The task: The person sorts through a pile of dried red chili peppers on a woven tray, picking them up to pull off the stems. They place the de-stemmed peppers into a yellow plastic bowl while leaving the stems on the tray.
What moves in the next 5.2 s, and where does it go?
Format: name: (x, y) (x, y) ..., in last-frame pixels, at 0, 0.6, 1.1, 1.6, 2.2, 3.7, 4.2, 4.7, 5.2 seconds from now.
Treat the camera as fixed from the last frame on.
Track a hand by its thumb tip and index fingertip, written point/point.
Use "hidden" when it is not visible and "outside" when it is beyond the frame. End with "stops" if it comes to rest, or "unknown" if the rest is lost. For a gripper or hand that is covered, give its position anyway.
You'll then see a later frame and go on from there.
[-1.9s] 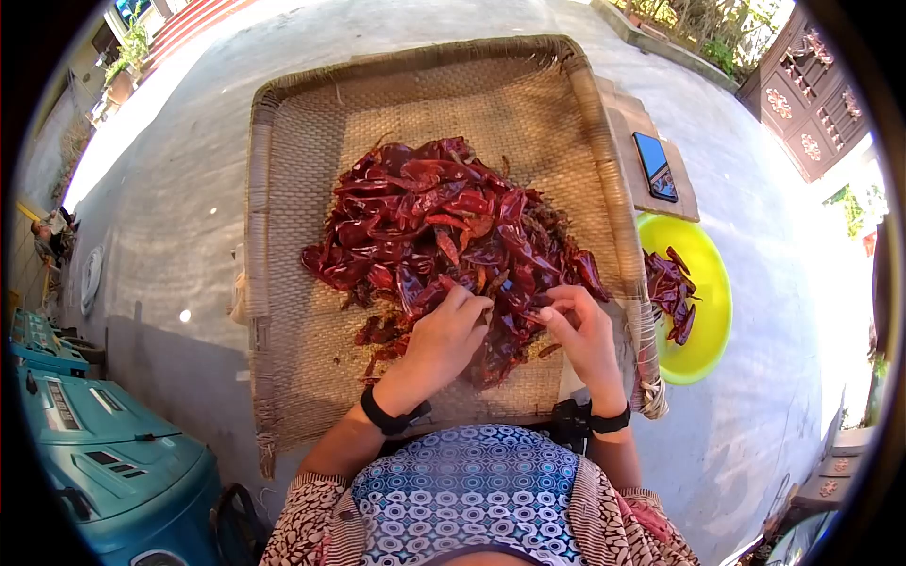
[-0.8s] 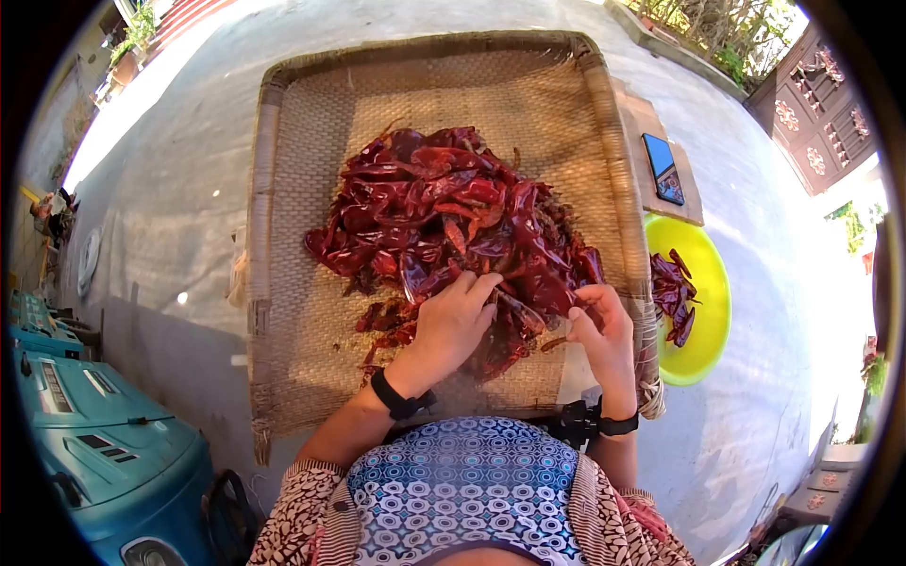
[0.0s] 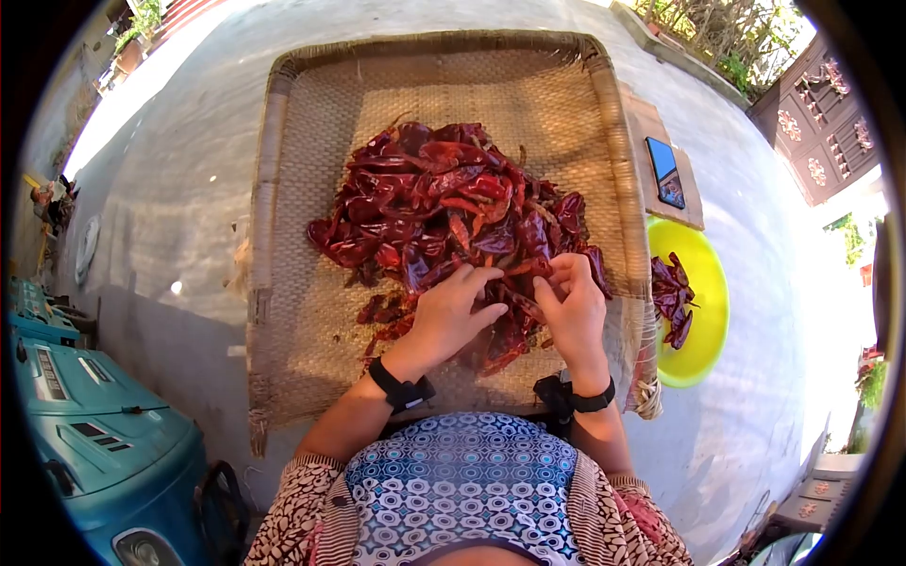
dried red chili pepper: (517, 300) (523, 300) (684, 271) hidden hidden hidden hidden hidden hidden
dried red chili pepper: hidden hidden (536, 246) (539, 249) (656, 264) hidden hidden hidden hidden
dried red chili pepper: hidden hidden hidden hidden hidden (495, 311) (706, 272) hidden hidden
dried red chili pepper: hidden hidden hidden hidden (596, 271) (596, 271) (596, 271) (589, 276) (567, 280)
left hand: (500, 307)/(500, 279) (501, 311)/(502, 294) (445, 242)/(444, 219) (461, 238)/(459, 213) (495, 330)/(502, 309) (477, 294)/(485, 302) (500, 333)/(506, 313) (499, 339)/(505, 319) (501, 325)/(504, 309)
right hand: (539, 281)/(557, 265) (518, 310)/(534, 285) (680, 286)/(704, 271) (552, 293)/(566, 265) (666, 285)/(657, 277) (514, 333)/(508, 325) (635, 288)/(638, 275) (599, 300)/(605, 282) (581, 305)/(582, 292)

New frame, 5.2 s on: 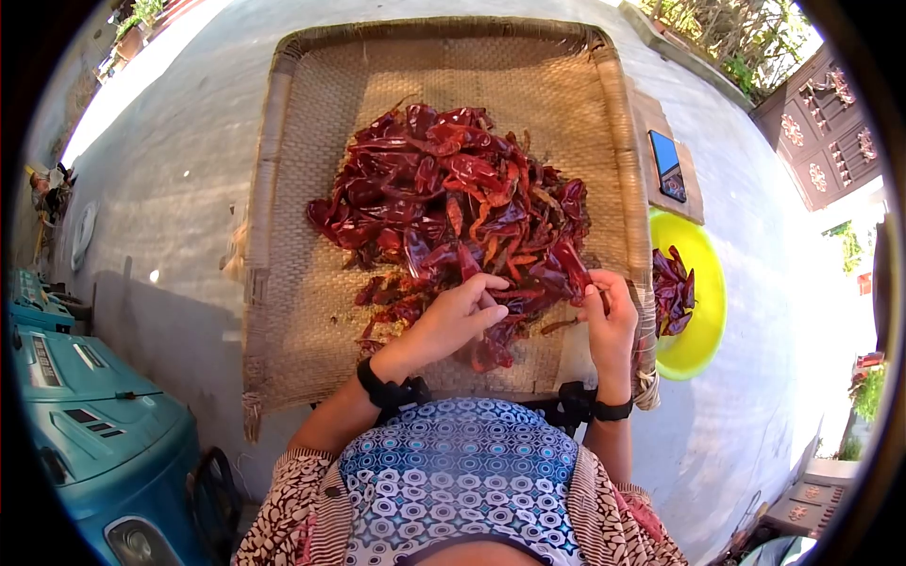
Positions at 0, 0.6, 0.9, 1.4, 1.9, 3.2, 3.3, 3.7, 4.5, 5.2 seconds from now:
dried red chili pepper: (571, 265) (630, 253) hidden hidden hidden hidden hidden hidden hidden hidden
dried red chili pepper: hidden (578, 280) (577, 276) (633, 265) hidden hidden hidden hidden hidden hidden
dried red chili pepper: hidden hidden hidden hidden hidden (509, 224) (521, 267) (515, 304) hidden hidden
left hand: (503, 308)/(506, 292) (489, 344)/(499, 311) (487, 352)/(485, 338) (495, 329)/(489, 320) (484, 315)/(480, 289) (482, 232)/(487, 213) (494, 267)/(499, 250) (495, 299)/(503, 274) (497, 289)/(498, 280) (449, 157)/(448, 127)
right hand: (583, 290)/(585, 278) (641, 285)/(633, 269) (590, 299)/(606, 277) (645, 280)/(640, 272) (562, 297)/(573, 283) (559, 293)/(557, 276) (537, 294)/(541, 272) (545, 298)/(539, 290) (546, 289)/(537, 274) (678, 282)/(665, 266)

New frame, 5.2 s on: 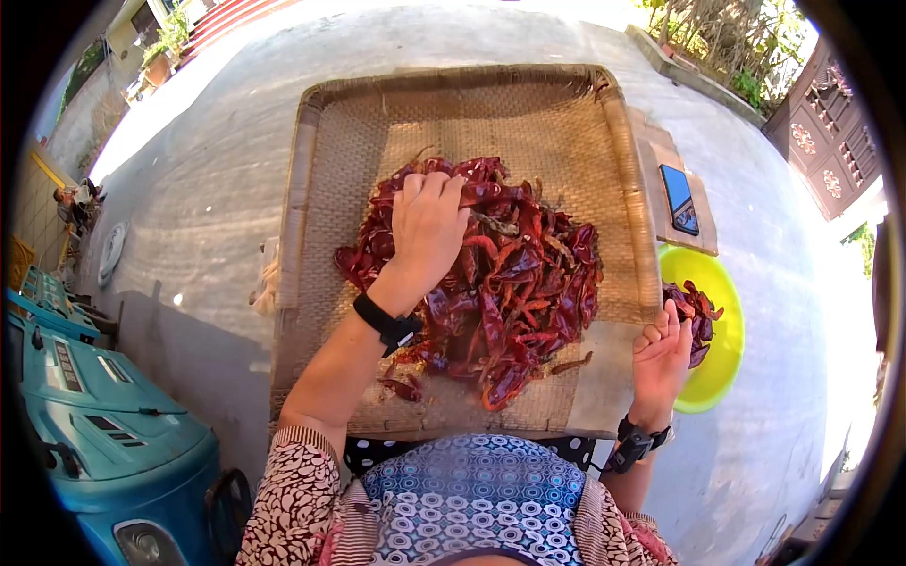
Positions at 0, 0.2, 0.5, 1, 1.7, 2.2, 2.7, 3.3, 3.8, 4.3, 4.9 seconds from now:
dried red chili pepper: (480, 192) (490, 205) (526, 328) (646, 292) hidden hidden hidden hidden hidden hidden hidden
dried red chili pepper: hidden hidden hidden hidden (434, 254) (490, 352) (515, 353) hidden hidden hidden hidden
dried red chili pepper: hidden hidden hidden hidden hidden hidden hidden (432, 296) (477, 353) hidden hidden
dried red chili pepper: hidden hidden hidden hidden hidden hidden hidden hidden hidden (457, 365) (498, 373)
left hand: (463, 210)/(460, 182) (467, 213)/(465, 189) (499, 328)/(501, 317) (475, 315)/(480, 287) (431, 268)/(428, 245) (470, 358)/(475, 346) (464, 348)/(470, 327) (436, 315)/(427, 277) (465, 351)/(470, 342) (462, 379)/(463, 347) (482, 375)/(494, 366)
right hand: (687, 318)/(673, 303) (629, 324)/(618, 314) (548, 330)/(546, 314) (658, 317)/(638, 306) (609, 322)/(587, 315) (515, 356)/(515, 330) (541, 352)/(539, 340) (584, 335)/(581, 315) (496, 376)/(498, 362) (651, 324)/(632, 311) (494, 385)/(496, 381)

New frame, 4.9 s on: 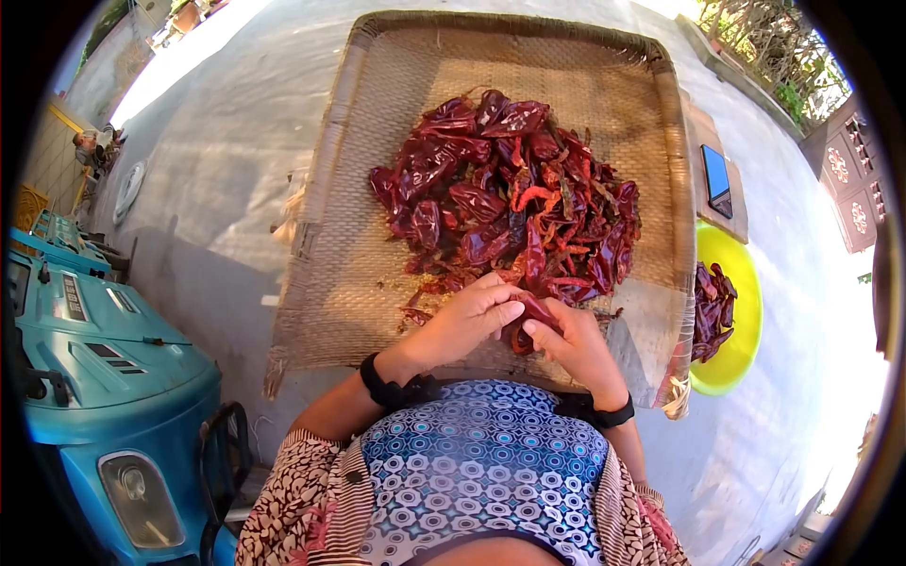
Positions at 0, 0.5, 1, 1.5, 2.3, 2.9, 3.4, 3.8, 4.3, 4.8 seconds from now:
dried red chili pepper: (426, 224) (430, 228) (478, 273) (585, 271) hidden hidden hidden hidden hidden hidden
dried red chili pepper: (477, 202) (477, 202) (477, 202) (477, 202) (477, 202) (478, 215) (536, 316) (720, 274) hidden hidden
dried red chili pepper: hidden hidden hidden hidden hidden hidden hidden (424, 194) (535, 294) (648, 263)
left hand: (521, 307)/(531, 302) (423, 230)/(435, 204) (469, 275)/(471, 258) (453, 319)/(456, 291) (520, 325)/(526, 299) (479, 234)/(475, 205) (537, 331)/(544, 296) (411, 202)/(403, 180) (502, 304)/(507, 280) (442, 225)/(426, 205)
right hand: (530, 322)/(530, 320) (711, 293)/(687, 271) (538, 306)/(536, 284) (603, 283)/(594, 281) (537, 322)/(536, 315) (674, 298)/(664, 283) (553, 317)/(550, 311) (714, 299)/(698, 280) (570, 306)/(563, 288) (671, 288)/(650, 291)

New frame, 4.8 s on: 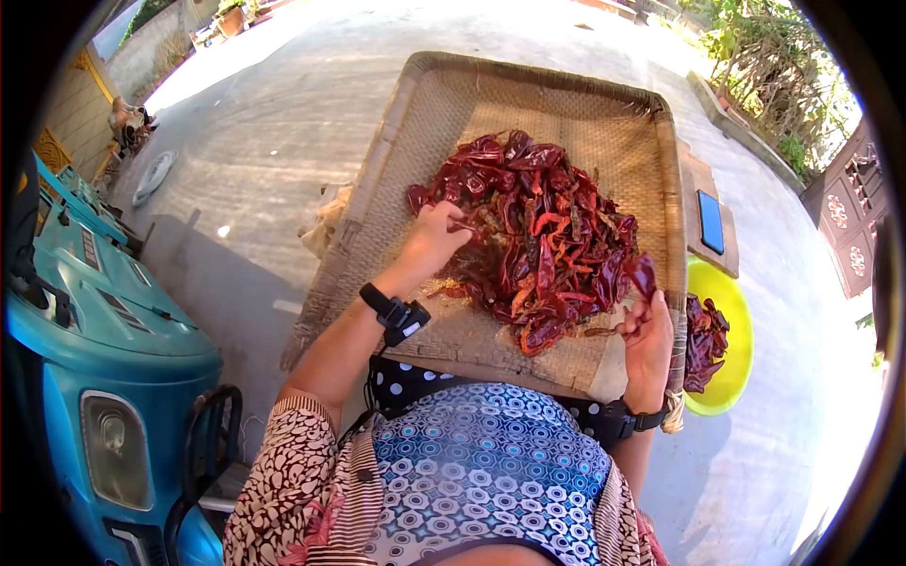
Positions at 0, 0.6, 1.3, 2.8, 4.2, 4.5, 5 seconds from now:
dried red chili pepper: (462, 226) (489, 277) (635, 290) hidden hidden hidden hidden
dried red chili pepper: hidden hidden hidden hidden (504, 266) (534, 315) hidden
left hand: (469, 235)/(457, 218) (486, 287)/(483, 270) (461, 254)/(468, 231) (417, 225)/(416, 208) (494, 266)/(494, 255) (523, 310)/(528, 300) (442, 214)/(431, 201)
right hand: (663, 296)/(645, 298) (571, 306)/(565, 297) (654, 297)/(645, 292) (670, 302)/(658, 292) (586, 301)/(582, 290) (551, 314)/(544, 317) (694, 312)/(680, 299)

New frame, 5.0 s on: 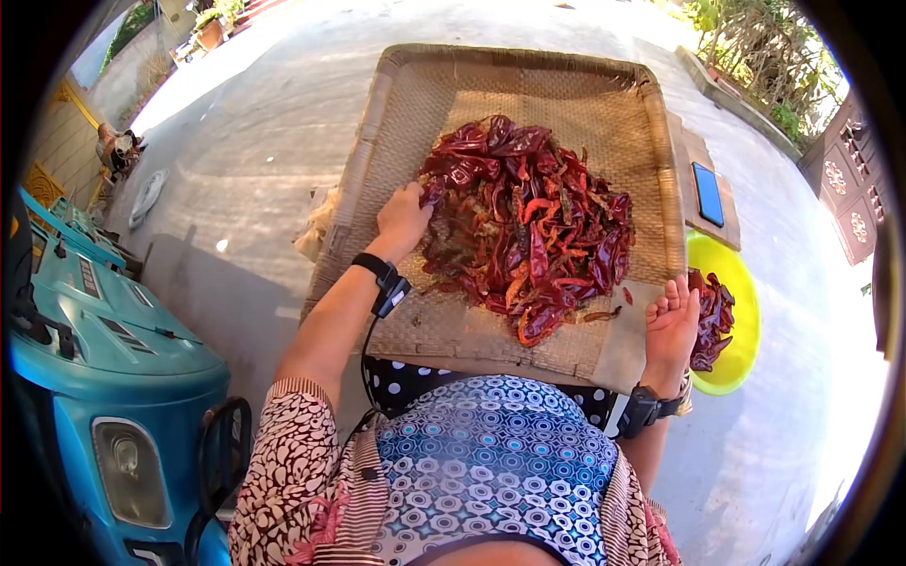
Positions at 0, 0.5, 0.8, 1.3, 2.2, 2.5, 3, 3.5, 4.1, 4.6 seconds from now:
dried red chili pepper: (430, 191) (508, 272) (530, 302) (661, 263) hidden hidden hidden hidden hidden hidden
dried red chili pepper: hidden hidden hidden hidden (502, 249) (512, 279) (563, 309) hidden hidden hidden
dried red chili pepper: hidden hidden hidden hidden hidden hidden hidden (517, 260) (525, 300) (547, 291)
left hand: (430, 208)/(417, 196) (480, 267)/(488, 265) (508, 294)/(510, 305) (500, 291)/(503, 296) (492, 261)/(478, 257) (494, 284)/(489, 278) (524, 303)/(522, 300) (509, 269)/(500, 261) (501, 304)/(499, 296) (518, 308)/(521, 286)
right hand: (696, 290)/(680, 277) (557, 288)/(552, 277) (542, 302)/(539, 294) (668, 284)/(661, 275) (681, 288)/(668, 278) (579, 292)/(573, 285) (588, 292)/(580, 299) (673, 293)/(662, 283) (548, 306)/(544, 296) (566, 301)/(555, 308)

